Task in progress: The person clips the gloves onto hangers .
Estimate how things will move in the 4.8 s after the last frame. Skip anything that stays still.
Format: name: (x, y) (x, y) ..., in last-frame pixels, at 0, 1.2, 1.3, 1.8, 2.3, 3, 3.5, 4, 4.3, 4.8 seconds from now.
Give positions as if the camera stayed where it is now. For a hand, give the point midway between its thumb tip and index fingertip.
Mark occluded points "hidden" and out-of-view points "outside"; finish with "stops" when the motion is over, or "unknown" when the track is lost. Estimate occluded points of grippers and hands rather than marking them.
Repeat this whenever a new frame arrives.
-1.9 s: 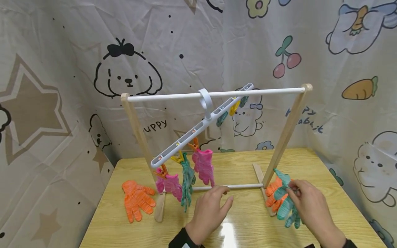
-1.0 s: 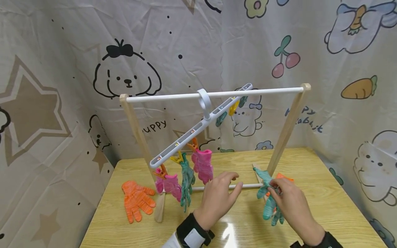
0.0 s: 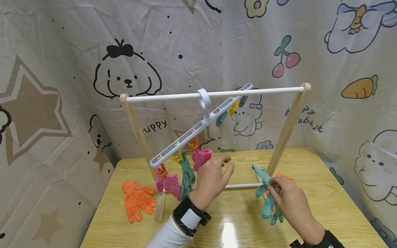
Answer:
teal glove: (267, 194) (264, 191) (264, 191) (263, 191) (263, 192) (263, 192) (259, 189) (255, 183) (252, 180) (247, 174)
white hanger with colorful clips: (207, 122) (210, 121) (210, 121) (211, 123) (212, 126) stops
left hand: (227, 160) (219, 148) (219, 146) (220, 136) (229, 134) (233, 139) (228, 142) (228, 141) stops
right hand: (261, 185) (257, 181) (257, 181) (256, 182) (256, 182) (256, 182) (253, 181) (249, 179) (247, 177) (244, 173)

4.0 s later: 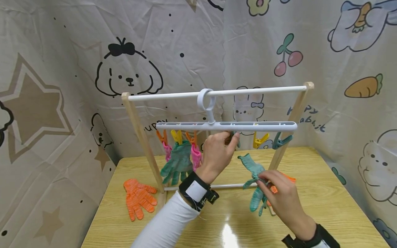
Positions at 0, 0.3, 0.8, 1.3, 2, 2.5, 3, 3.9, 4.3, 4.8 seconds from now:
teal glove: (256, 183) (254, 180) (248, 174) (246, 170) (240, 167) (240, 165) stops
right hand: (251, 179) (248, 176) (245, 173) (243, 170) (235, 164) stops

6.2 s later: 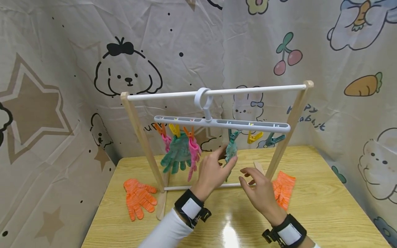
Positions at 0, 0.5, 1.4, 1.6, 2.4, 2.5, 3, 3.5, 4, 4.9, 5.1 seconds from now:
left hand: (228, 150) (225, 160) (218, 178) (215, 180) (207, 190) (206, 191) (196, 192) (184, 192) (165, 191) (144, 188) (143, 192)
right hand: (235, 173) (236, 183) (236, 193) (235, 194) (230, 201) (230, 202) (225, 203) (214, 206) (206, 210) (196, 212) (196, 212)

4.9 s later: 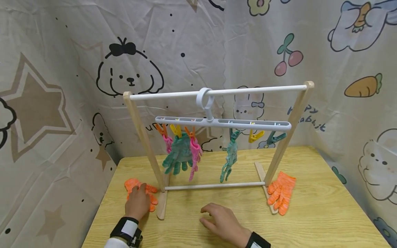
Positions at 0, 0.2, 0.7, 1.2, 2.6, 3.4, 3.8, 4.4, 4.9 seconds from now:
orange glove: (140, 195) (140, 195) (141, 196) (141, 197) hidden (146, 217) (146, 221) (149, 224) (150, 224)

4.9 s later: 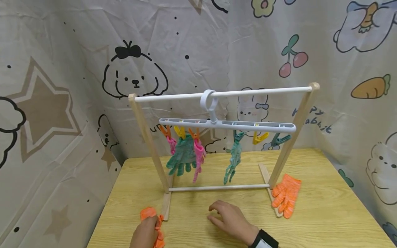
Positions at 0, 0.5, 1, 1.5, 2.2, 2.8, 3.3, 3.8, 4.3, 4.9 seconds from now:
orange glove: (154, 225) (157, 225) (169, 222) (180, 219) (190, 211) (198, 206) (207, 204) (221, 200) (238, 203) (246, 202)
left hand: (154, 228) (156, 224) (164, 222) (177, 219) (187, 214) (197, 210) (206, 206) (219, 201) (235, 204) (242, 206)
right hand: (204, 210) (209, 208) (214, 204) (219, 199) (225, 191) (231, 186) (235, 182) (239, 176) (241, 173) (244, 166)

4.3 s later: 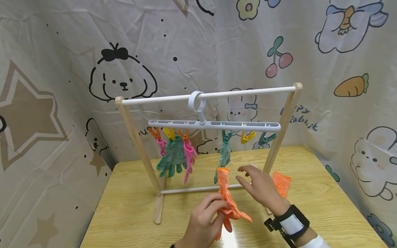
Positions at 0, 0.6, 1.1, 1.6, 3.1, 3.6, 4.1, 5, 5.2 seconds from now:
orange glove: (228, 202) (236, 201) (236, 201) (238, 202) (239, 167) (236, 164) stops
left hand: (225, 204) (232, 205) (233, 205) (234, 206) (233, 177) (232, 172) stops
right hand: (232, 172) (235, 165) (234, 153) (240, 141) (236, 135) (238, 141) stops

